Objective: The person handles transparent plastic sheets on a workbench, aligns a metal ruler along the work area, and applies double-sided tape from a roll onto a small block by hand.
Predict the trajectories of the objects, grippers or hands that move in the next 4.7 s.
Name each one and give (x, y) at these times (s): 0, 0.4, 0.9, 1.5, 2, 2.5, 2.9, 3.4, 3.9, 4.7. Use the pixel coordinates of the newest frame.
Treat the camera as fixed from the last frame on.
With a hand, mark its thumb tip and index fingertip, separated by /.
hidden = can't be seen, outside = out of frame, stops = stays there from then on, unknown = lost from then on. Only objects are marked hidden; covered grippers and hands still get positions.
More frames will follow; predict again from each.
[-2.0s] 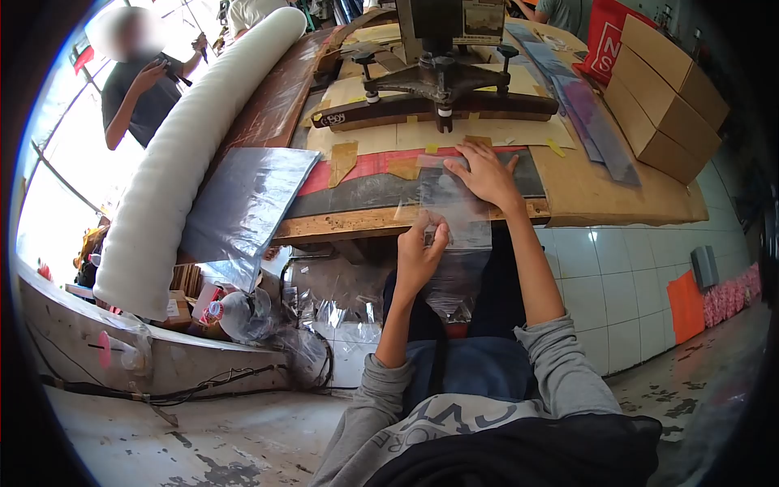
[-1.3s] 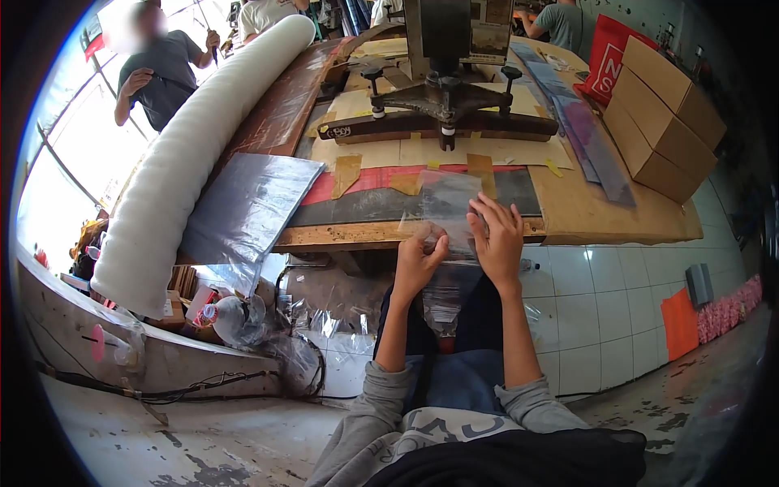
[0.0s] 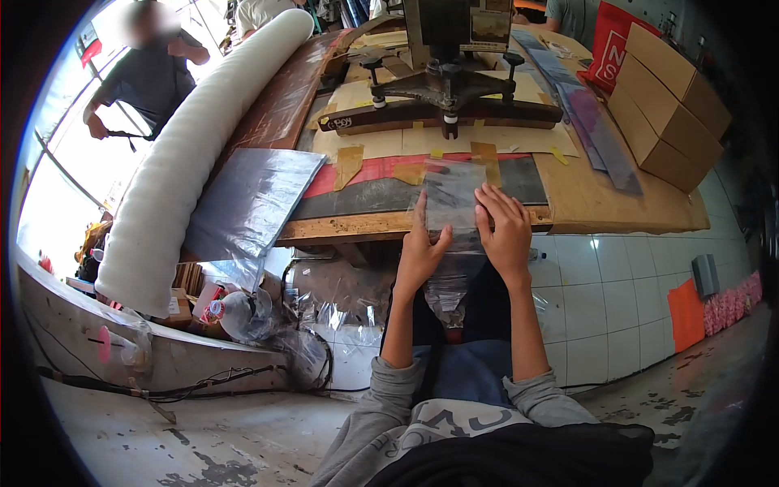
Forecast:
transparent plastic sheet: (454, 222) (454, 222) (454, 222) (454, 222) (454, 223) (460, 225) (466, 234) (471, 247) (467, 236) (469, 227)
left hand: (448, 228)/(420, 190) (448, 228)/(417, 189) (449, 229)/(419, 189) (449, 225)/(427, 190) (455, 229)/(446, 214) (457, 227)/(449, 214) (454, 228)/(449, 217) (466, 252)/(464, 243) (461, 231)/(459, 223) (463, 235)/(461, 233)

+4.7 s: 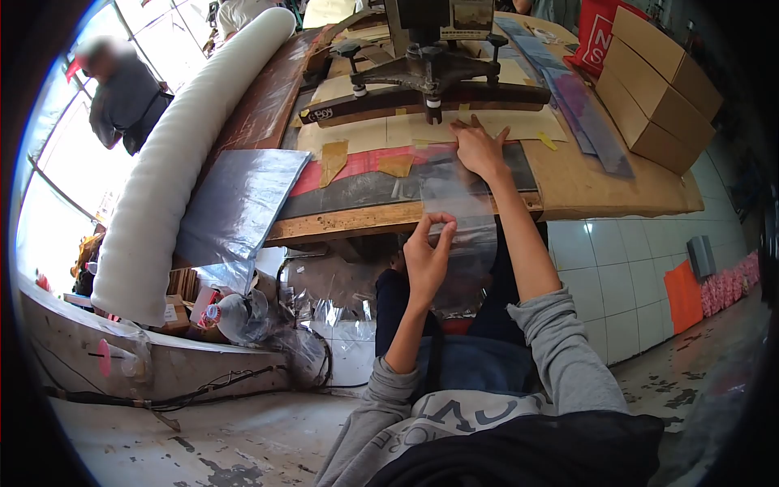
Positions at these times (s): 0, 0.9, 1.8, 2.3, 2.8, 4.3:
transparent plastic sheet: (458, 217) (444, 212) stops
left hand: (451, 225)/(450, 223) (434, 211)/(431, 208) (433, 211)/(430, 208) (431, 208)/(430, 206) (431, 207)/(429, 206) (437, 212)/(431, 205)
right hand: (467, 143)/(455, 127) (430, 183)/(445, 156) (432, 185)/(446, 160) (434, 182)/(448, 157) stops

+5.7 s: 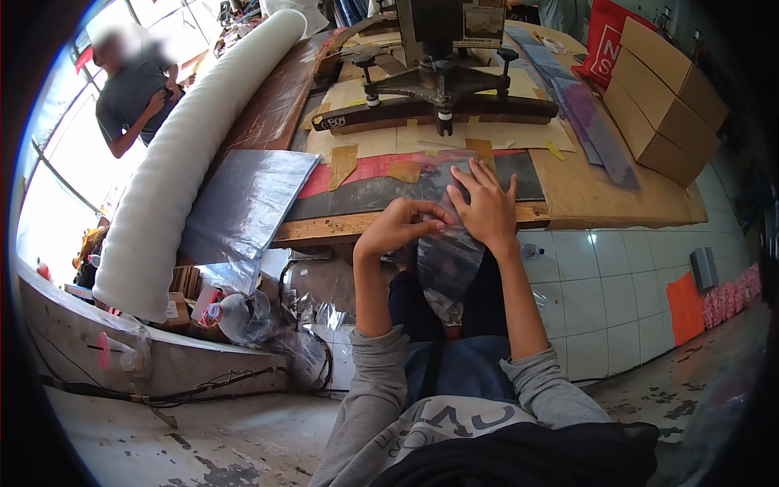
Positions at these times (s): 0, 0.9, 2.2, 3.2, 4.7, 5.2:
transparent plastic sheet: (452, 222) (452, 222) (454, 219) (451, 215) (477, 299) (473, 290)
left hand: (442, 227)/(449, 224) (441, 227)/(448, 223) (450, 214)/(448, 210) (416, 219)/(425, 214) (449, 330)/(460, 331) (457, 296)/(430, 266)

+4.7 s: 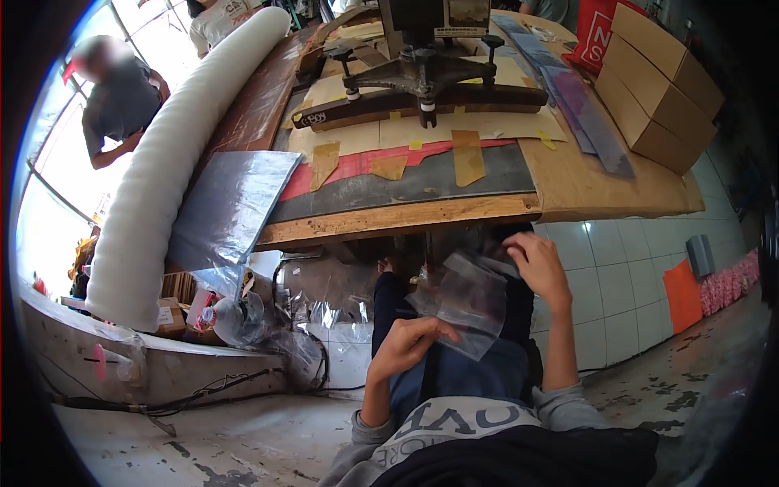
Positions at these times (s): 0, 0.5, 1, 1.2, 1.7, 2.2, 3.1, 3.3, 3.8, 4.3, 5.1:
transparent plastic sheet: (466, 298) (461, 290) (451, 278) (459, 297) (474, 226) (469, 247) (451, 228) (449, 224) (441, 225) stops
left hand: (438, 331)/(449, 332) (444, 296)/(414, 266) (462, 289)/(458, 290) (455, 288)/(452, 298) (457, 292)/(456, 299) (448, 271)/(449, 282) (415, 200)/(424, 212) (422, 207)/(424, 217) (425, 202)/(417, 209) (414, 196)/(408, 204) (410, 193)/(406, 203)
right hand: (507, 247)/(509, 235) (473, 291)/(468, 275) (469, 285)/(460, 273) (477, 271)/(464, 262) (467, 97)/(468, 123) (439, 184)/(446, 159) (438, 160)/(445, 142) (434, 171)/(446, 150) (434, 163)/(448, 148) (463, 144)/(467, 137) (474, 147)/(471, 134)

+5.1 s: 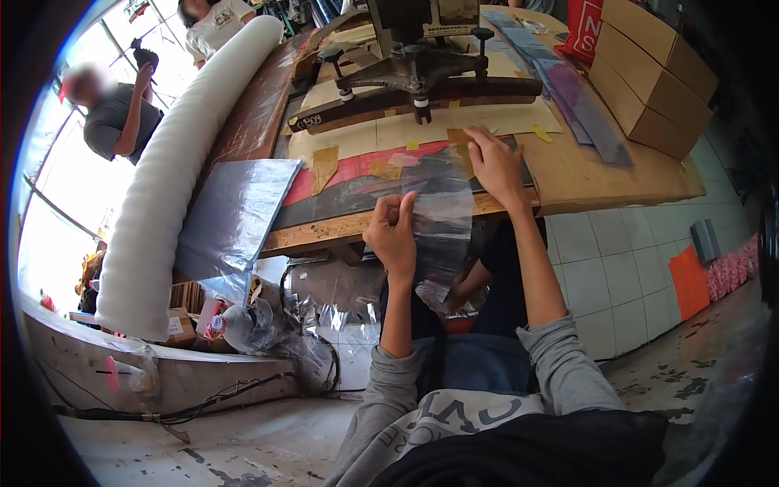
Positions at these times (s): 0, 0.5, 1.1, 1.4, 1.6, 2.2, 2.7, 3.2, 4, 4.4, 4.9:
left hand: (409, 193)/(405, 203) (412, 191)/(407, 201) (416, 194)/(409, 203) (416, 194)/(408, 202) (416, 195)/(408, 203) (414, 193)/(410, 205) (416, 199)/(410, 208) (424, 201)/(416, 209) (435, 205)/(425, 200) stops
right hand: (470, 144)/(466, 131) (444, 155)/(451, 145) (449, 150)/(450, 146) (450, 151)/(450, 145) (450, 152)/(451, 144) (452, 154)/(452, 144) (453, 156)/(451, 144) (448, 175)/(449, 161) (447, 183)/(448, 166) unknown

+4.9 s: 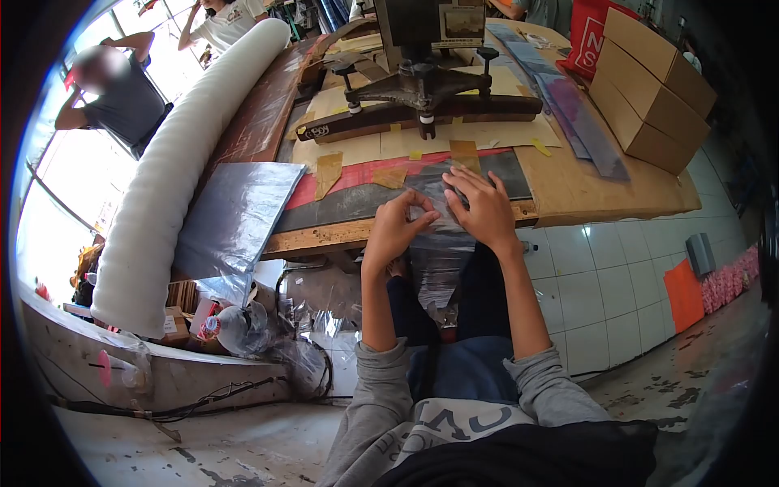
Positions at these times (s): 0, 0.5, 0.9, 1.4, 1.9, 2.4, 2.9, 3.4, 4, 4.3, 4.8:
transparent plastic sheet: (441, 229) (441, 229) (442, 228) (443, 226) (440, 228) (450, 243) (453, 248) (454, 249) (446, 224) stops
small whitish strip: hidden hidden hidden hidden hidden (483, 156) (460, 140) hidden hidden hidden hidden
left hand: (435, 214)/(425, 211) (434, 213)/(426, 210) (434, 213)/(426, 209) (435, 209)/(426, 204) (429, 203)/(425, 202) (433, 228)/(428, 224) (440, 243)/(435, 239) (440, 242)/(436, 239) (432, 193)/(428, 189) (424, 185)/(420, 182) (423, 183)/(420, 183)

